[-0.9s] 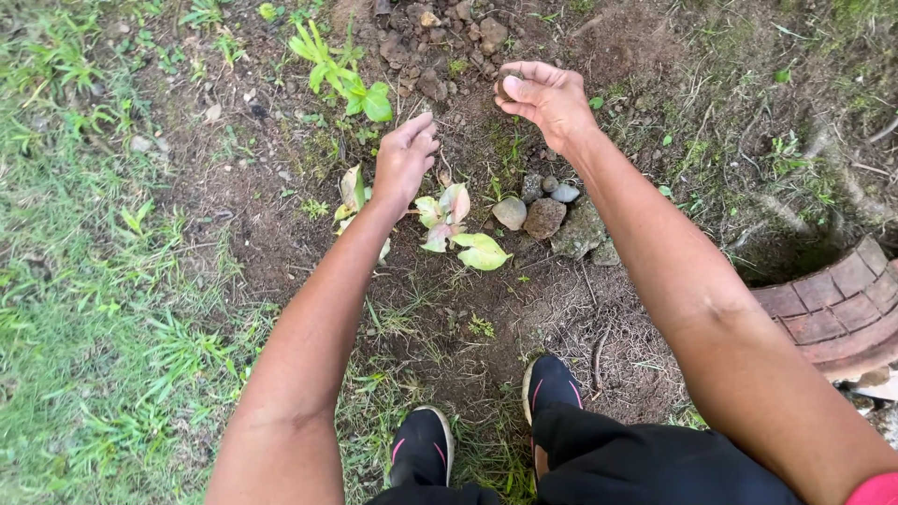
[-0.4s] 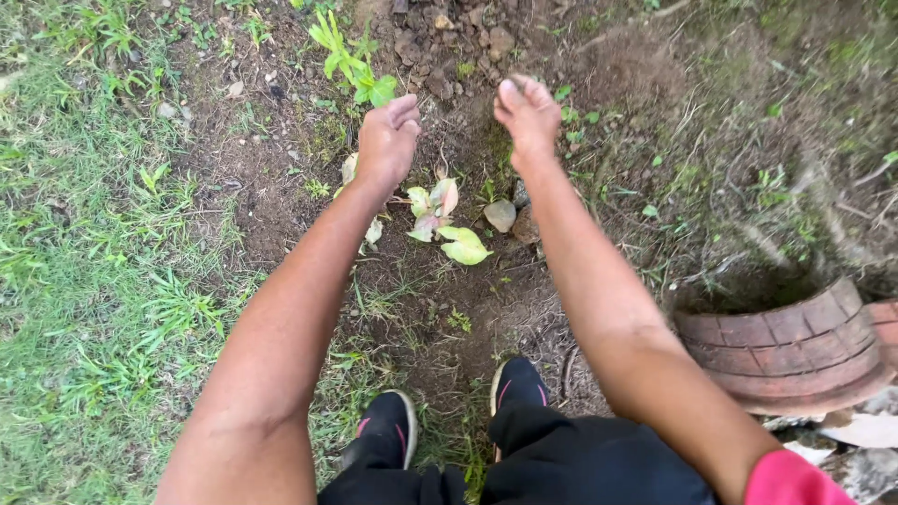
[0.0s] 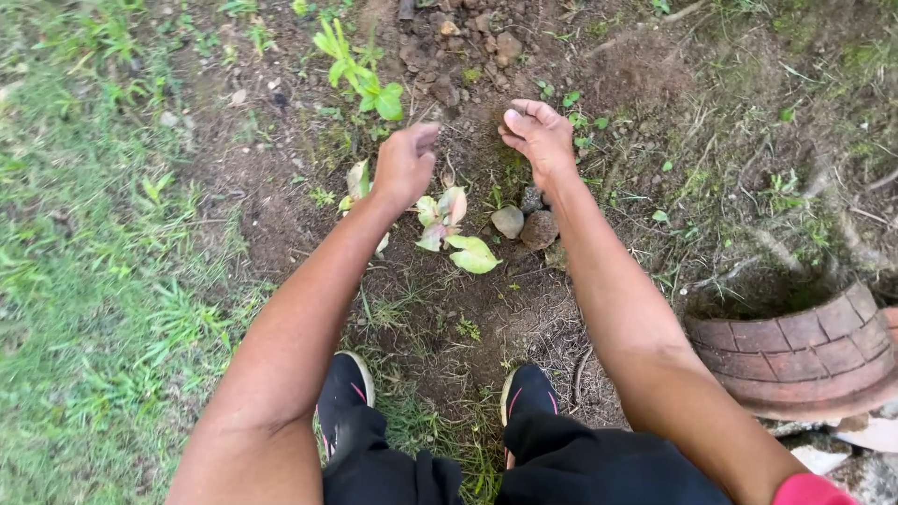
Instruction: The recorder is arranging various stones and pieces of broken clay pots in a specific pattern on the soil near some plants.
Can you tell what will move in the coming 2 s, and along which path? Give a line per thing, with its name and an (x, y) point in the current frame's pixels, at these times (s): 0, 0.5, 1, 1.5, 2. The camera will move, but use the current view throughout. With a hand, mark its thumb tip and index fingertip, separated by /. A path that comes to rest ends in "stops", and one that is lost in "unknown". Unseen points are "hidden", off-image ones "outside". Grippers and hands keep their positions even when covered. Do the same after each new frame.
small dark brown stone: (514, 122) (640, 143) (723, 208) (674, 239) (668, 236)
left hand: (424, 155)/(437, 123) (522, 190)/(542, 167) (560, 202)/(576, 199) (638, 241)/(656, 214) (644, 249)/(657, 227)
right hand: (509, 111)/(512, 101) (622, 157)/(632, 139) (701, 210)/(713, 200) (663, 238)/(676, 229) (663, 238)/(673, 228)

